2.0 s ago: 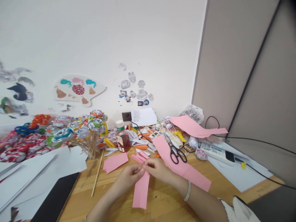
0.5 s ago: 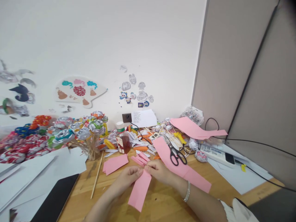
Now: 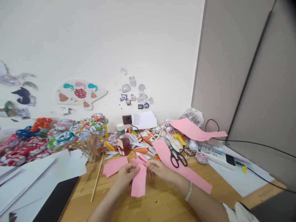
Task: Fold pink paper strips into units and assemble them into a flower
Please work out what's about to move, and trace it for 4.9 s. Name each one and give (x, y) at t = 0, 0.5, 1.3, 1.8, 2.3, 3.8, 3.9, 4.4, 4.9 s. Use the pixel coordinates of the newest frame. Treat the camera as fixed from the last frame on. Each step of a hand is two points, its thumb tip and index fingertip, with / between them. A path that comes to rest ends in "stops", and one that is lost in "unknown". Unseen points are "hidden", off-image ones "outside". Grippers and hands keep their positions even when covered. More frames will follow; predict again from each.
pink paper strip: (139, 180) (140, 168) (143, 171) (142, 179) (142, 179) (145, 183) (145, 183) (144, 181) (143, 183)
left hand: (142, 167)/(140, 172) (137, 164)/(131, 164) (143, 167)/(140, 171) (144, 169)/(142, 172) (143, 168)/(142, 172) (146, 171)/(144, 175) (146, 170)/(145, 175) (144, 168)/(143, 173) (144, 169)/(142, 175)
right hand: (148, 165)/(147, 173) (145, 169)/(145, 170) (146, 164)/(149, 169) (146, 162)/(148, 172) (145, 166)/(145, 170) (144, 171)/(147, 170) (145, 170)/(148, 170) (146, 169)/(145, 170) (145, 172)/(146, 170)

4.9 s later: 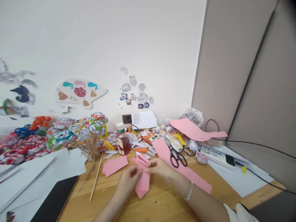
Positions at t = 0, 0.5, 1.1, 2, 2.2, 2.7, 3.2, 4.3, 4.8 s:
pink paper strip: (142, 183) (143, 183) (143, 184) (144, 187) (144, 188) (146, 188) (146, 190) (146, 191) (144, 191)
left hand: (144, 168)/(142, 175) (143, 166)/(143, 173) (146, 168)/(145, 171) (145, 171)/(143, 174) (144, 171)/(143, 174) (145, 172)/(143, 176) (146, 176)/(143, 179) (146, 177)/(145, 171) (146, 180)/(146, 169)
right hand: (145, 171)/(146, 170) (144, 170)/(146, 170) (143, 172)/(145, 172) (144, 175)/(144, 174) (144, 175)/(145, 175) (144, 176)/(144, 176) (144, 177)/(144, 177) (142, 176)/(144, 177) (143, 173)/(144, 175)

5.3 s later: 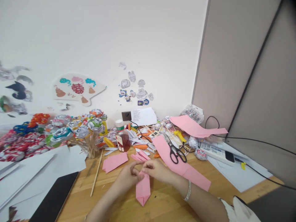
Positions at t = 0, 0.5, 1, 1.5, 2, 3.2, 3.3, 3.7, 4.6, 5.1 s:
pink paper strip: (143, 187) (142, 185) (144, 187) (145, 184) (141, 171) (141, 164) (141, 164) (141, 165) (143, 170) (143, 170)
left hand: (146, 174)/(144, 163) (145, 171)/(143, 163) (147, 172)/(147, 167) (146, 170)/(145, 166) (140, 163)/(137, 165) (136, 161)/(137, 160) (136, 161)/(136, 161) (136, 161)/(136, 162) (142, 165)/(140, 167) (141, 166)/(140, 166)
right hand: (143, 170)/(143, 175) (144, 169)/(139, 164) (145, 167)/(147, 172) (144, 166)/(143, 169) (144, 163)/(142, 162) (147, 159)/(145, 157) (147, 159)/(145, 157) (147, 159)/(146, 159) (145, 165)/(144, 165) (145, 165)/(145, 166)

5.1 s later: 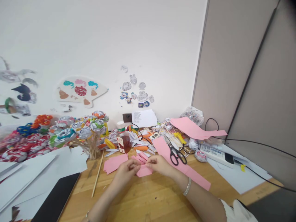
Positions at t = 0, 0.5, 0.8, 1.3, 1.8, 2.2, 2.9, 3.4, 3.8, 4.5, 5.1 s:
pink paper strip: (144, 171) (144, 172) (145, 173) (144, 171) (143, 171) (143, 171) (142, 169) (142, 170) (142, 170) (143, 177) (143, 172)
left hand: (142, 166)/(141, 167) (145, 167)/(142, 173) (145, 168)/(142, 173) (143, 165)/(140, 172) (142, 166)/(137, 174) (142, 166)/(136, 173) (141, 165)/(135, 172) (141, 166)/(135, 172) (141, 165)/(135, 173) (145, 171)/(139, 180) (141, 165)/(143, 165)

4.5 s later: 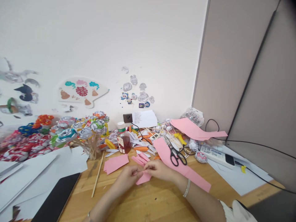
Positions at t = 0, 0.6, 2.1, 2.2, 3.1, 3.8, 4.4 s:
pink paper strip: (143, 178) (143, 173) (143, 170) (144, 173) (142, 164) (143, 165) (144, 169)
left hand: (145, 172)/(139, 180) (141, 166)/(143, 166) (145, 171)/(142, 171) unknown
right hand: (145, 171)/(143, 173) (148, 166)/(143, 167) (146, 170)/(149, 173) (147, 171)/(151, 174) (147, 162)/(146, 161) (149, 162)/(146, 160) (146, 164)/(143, 165)

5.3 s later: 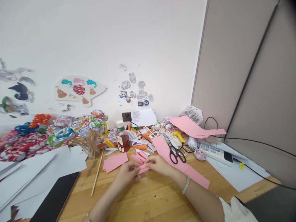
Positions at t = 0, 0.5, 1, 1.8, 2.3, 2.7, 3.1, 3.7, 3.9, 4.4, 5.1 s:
pink paper strip: (143, 169) (143, 172) (143, 170) (142, 166) (141, 165) (142, 165) (141, 164) (140, 162) (140, 162) (138, 161) (137, 161)
left hand: (143, 167)/(142, 170) (145, 167)/(144, 173) (143, 166)/(143, 169) (144, 167)/(143, 166) (143, 165)/(144, 165) (141, 164)/(142, 165) (141, 164)/(138, 162) (137, 160)/(133, 160) (136, 159)/(133, 159) (132, 156)/(131, 159) (131, 156)/(129, 159)
right hand: (144, 165)/(143, 166) (144, 167)/(144, 170) (145, 165)/(143, 167) (148, 160)/(145, 161) (145, 165)/(143, 164) stops

